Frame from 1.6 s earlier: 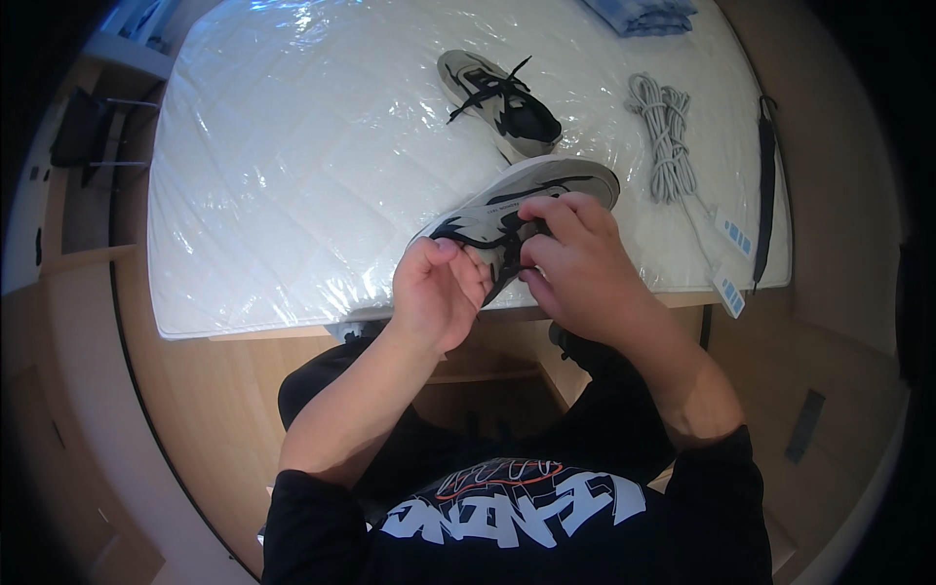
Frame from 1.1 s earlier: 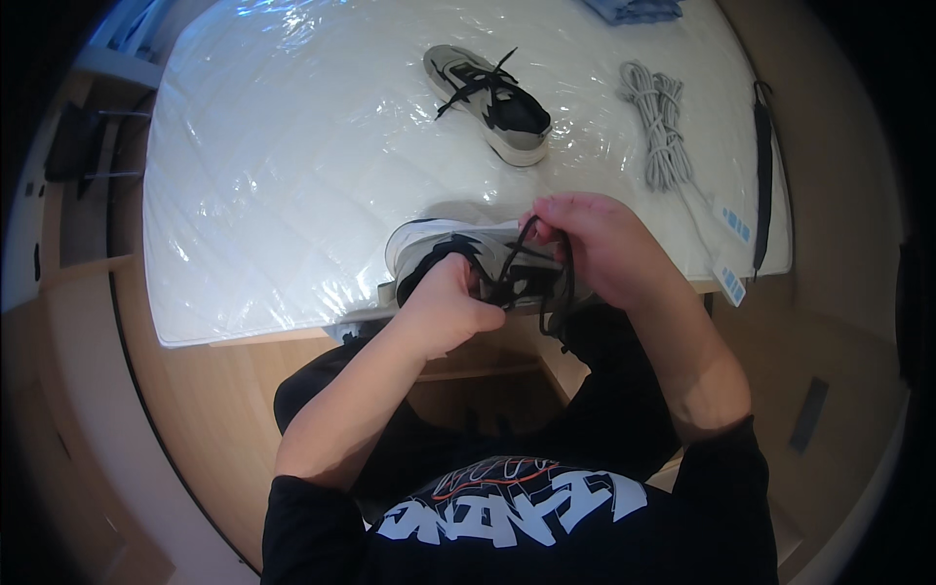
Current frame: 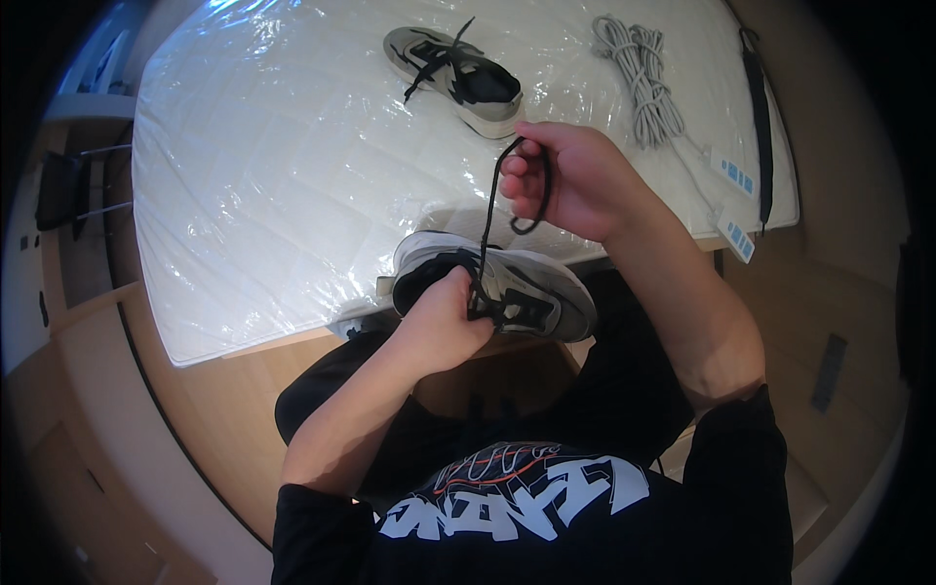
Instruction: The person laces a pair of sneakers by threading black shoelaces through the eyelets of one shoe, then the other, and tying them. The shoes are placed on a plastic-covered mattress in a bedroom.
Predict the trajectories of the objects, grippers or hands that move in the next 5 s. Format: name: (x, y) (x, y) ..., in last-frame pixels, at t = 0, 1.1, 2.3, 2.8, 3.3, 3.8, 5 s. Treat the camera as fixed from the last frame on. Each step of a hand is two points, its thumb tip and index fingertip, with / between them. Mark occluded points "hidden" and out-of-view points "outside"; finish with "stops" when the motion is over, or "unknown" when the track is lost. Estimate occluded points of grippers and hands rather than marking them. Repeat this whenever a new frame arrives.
grey and black sneaker: (497, 290) (477, 254) (493, 260) (466, 276) (432, 304) (441, 301) (429, 316)
black shoelace: (494, 205) (474, 251) (527, 248) (480, 260) (454, 272) (457, 265) (440, 265)
left hand: (489, 323)/(479, 296) (482, 285)/(496, 257) (452, 252)/(451, 250) (448, 245)/(450, 247) (438, 246)/(439, 250) (446, 249)/(447, 252) (409, 205)/(456, 262)
right hand: (522, 125)/(533, 147) (502, 292)/(518, 269) (595, 209)/(582, 182) (508, 257)/(500, 235) (478, 264)/(473, 250) (469, 248)/(469, 240) (465, 274)/(458, 267)

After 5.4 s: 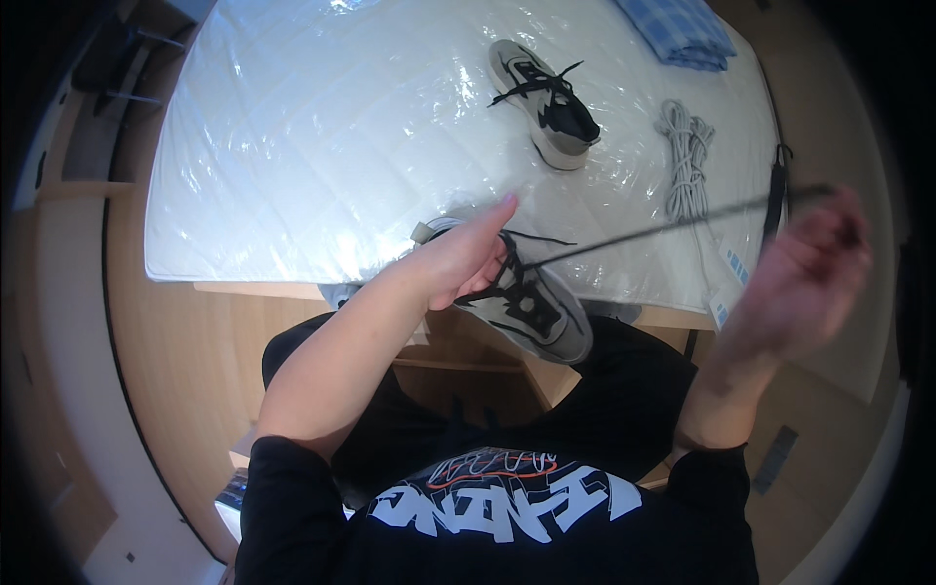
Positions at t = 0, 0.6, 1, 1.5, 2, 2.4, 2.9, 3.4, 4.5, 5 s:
grey and black sneaker: (512, 292) (544, 297) (550, 297) (544, 287) (529, 281) (521, 266) (517, 250) stops
black shoelace: (585, 250) (558, 276) (559, 275) (583, 260) (576, 245) (569, 246) (583, 223) (661, 150) (768, 116) (786, 104)
left hand: (499, 197)/(503, 264) (532, 297)/(541, 289) (530, 301)/(553, 286) (530, 297)/(537, 279) (533, 289)/(532, 275) (521, 270)/(521, 264) (555, 220)/(548, 224) (570, 145)/(587, 124) (747, 109)/(741, 77) (781, 124)/(783, 90)
right hand: (847, 256)/(842, 221) (584, 288)/(580, 261) (577, 304)/(583, 290) (604, 254)/(615, 273) (584, 200)/(605, 229) (575, 218)/(586, 243) (625, 196)/(619, 224) (742, 150)/(718, 165) (790, 107)/(785, 76) (789, 117)/(772, 96)

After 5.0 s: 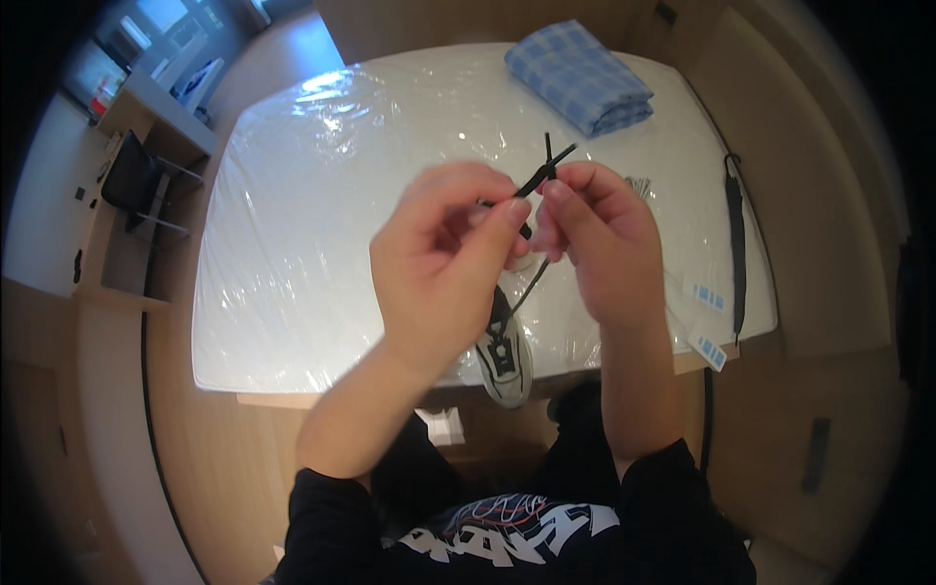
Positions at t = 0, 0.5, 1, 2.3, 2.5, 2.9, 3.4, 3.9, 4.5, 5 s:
black shoelace: (535, 190) (519, 287) (510, 353) (502, 342) (498, 341) (496, 336) (499, 327) (498, 328) (493, 340) (440, 242)
left hand: (518, 215)/(513, 191) (486, 293)/(463, 244) (469, 399)/(495, 411) (493, 344)/(487, 348) (482, 346)/(478, 353) (471, 340)/(468, 347) (507, 345)/(502, 316) (489, 331)/(491, 326) (447, 319)/(460, 321) (473, 406)/(465, 400)
right hand: (552, 192)/(539, 184) (541, 284)/(515, 284) (527, 421)/(524, 410) (513, 338)/(514, 329) (515, 335)/(516, 329) (517, 331)/(518, 335) (494, 332)/(482, 321) (502, 319)/(498, 322) (524, 354)/(517, 346) (514, 334)/(500, 330)

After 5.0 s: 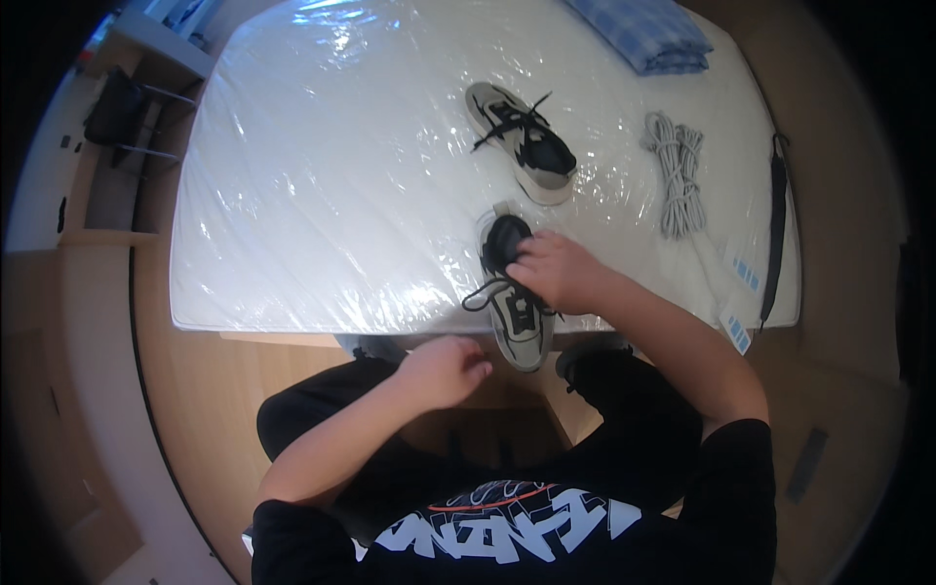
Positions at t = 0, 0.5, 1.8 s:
grey and black sneaker: (516, 290) (475, 189) (285, 430)
left hand: (486, 365)/(476, 355) (507, 417)/(503, 393) (326, 483)/(319, 476)
right hand: (543, 282)/(526, 276) (497, 178)/(517, 181) (254, 446)/(237, 428)

